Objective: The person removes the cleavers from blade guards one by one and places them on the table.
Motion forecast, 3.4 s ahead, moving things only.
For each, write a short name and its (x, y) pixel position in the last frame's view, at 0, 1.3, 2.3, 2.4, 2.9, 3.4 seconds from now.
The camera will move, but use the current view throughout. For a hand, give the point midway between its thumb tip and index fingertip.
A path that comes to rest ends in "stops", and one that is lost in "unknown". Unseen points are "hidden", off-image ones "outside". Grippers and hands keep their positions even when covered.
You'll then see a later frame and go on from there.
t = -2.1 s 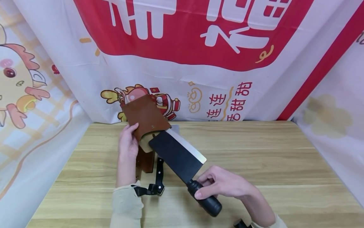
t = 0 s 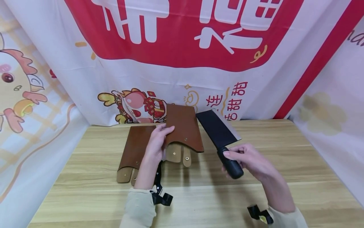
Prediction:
brown leather blade guard: (184, 130) (197, 141) (197, 144) (197, 144) stops
black cleaver: (220, 136) (227, 137) (223, 140) (223, 140) (221, 142) (220, 144)
left hand: (171, 125) (185, 137) (186, 140) (186, 141) (185, 142) (184, 144)
right hand: (220, 157) (222, 152) (218, 155) (218, 156) (216, 158) (216, 163)

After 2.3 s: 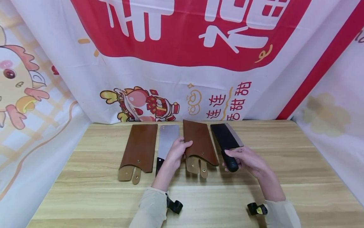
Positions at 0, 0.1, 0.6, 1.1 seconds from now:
right hand: (221, 156) (220, 156) (218, 158) (218, 164)

